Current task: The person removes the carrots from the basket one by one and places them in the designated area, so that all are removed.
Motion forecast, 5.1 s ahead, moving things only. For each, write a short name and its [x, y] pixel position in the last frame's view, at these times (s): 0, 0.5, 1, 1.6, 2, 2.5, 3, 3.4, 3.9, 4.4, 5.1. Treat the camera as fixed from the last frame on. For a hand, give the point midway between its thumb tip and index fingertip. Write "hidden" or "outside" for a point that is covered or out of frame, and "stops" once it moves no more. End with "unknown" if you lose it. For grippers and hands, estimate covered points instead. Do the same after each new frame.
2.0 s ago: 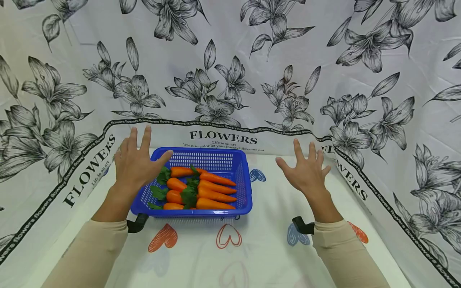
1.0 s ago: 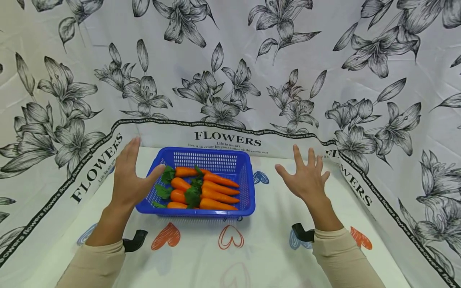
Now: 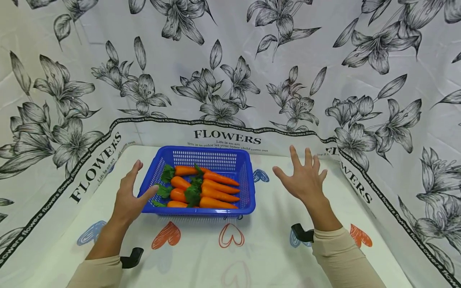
left hand: [141, 174] [142, 180] [144, 184] [148, 188] stops

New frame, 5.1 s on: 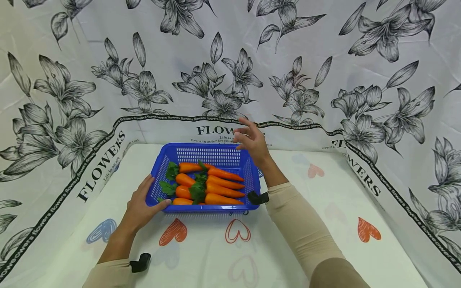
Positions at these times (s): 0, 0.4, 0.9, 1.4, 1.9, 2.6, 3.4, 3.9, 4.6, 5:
orange toy carrot with green leaves: [223, 174] [223, 174] [223, 174] [223, 174] [222, 174] [220, 174] [216, 164] [213, 153] [212, 144] [217, 139]
right hand: [232, 125] [221, 133] [215, 144] [211, 156] [209, 168] [216, 175] [210, 162] [207, 150] [209, 141] [214, 135]

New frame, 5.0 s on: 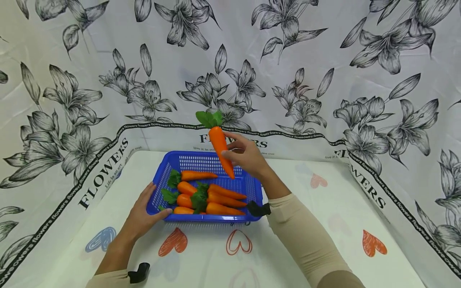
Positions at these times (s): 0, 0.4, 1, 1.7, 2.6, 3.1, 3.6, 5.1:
orange toy carrot with green leaves: [220, 147] [229, 146] [255, 144] [279, 145] [278, 152] [276, 159] [274, 166] [272, 182]
right hand: [218, 142] [226, 140] [251, 137] [271, 138] [272, 147] [271, 153] [270, 161] [265, 177]

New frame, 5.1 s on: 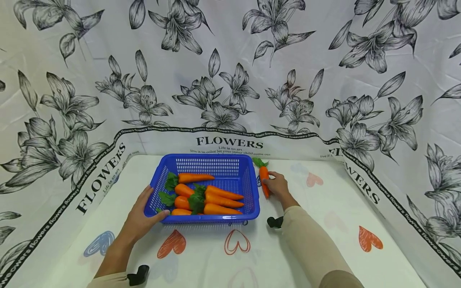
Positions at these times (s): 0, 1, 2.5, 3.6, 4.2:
right hand: [261, 177] [266, 174] [274, 158] [241, 155] [222, 154]

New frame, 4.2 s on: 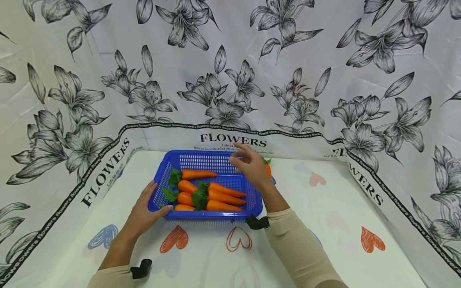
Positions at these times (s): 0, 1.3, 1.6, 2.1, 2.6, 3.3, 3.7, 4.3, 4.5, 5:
orange toy carrot with green leaves: [225, 190] [225, 190] [225, 190] [225, 190] [225, 191] [226, 193] [224, 187] [223, 172] [223, 171] [225, 165]
right hand: [227, 151] [214, 162] [213, 169] [212, 176] [212, 185] [215, 189] [214, 182] [216, 165] [216, 163] [218, 156]

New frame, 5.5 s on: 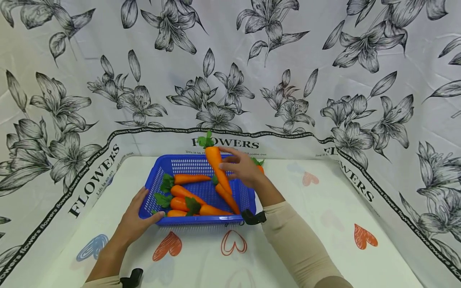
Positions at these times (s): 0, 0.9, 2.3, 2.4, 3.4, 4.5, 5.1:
orange toy carrot with green leaves: [218, 166] [230, 160] [266, 150] [267, 151] [277, 150] [279, 155] [280, 158]
right hand: [213, 157] [228, 147] [267, 139] [269, 140] [277, 141] [279, 146] [280, 150]

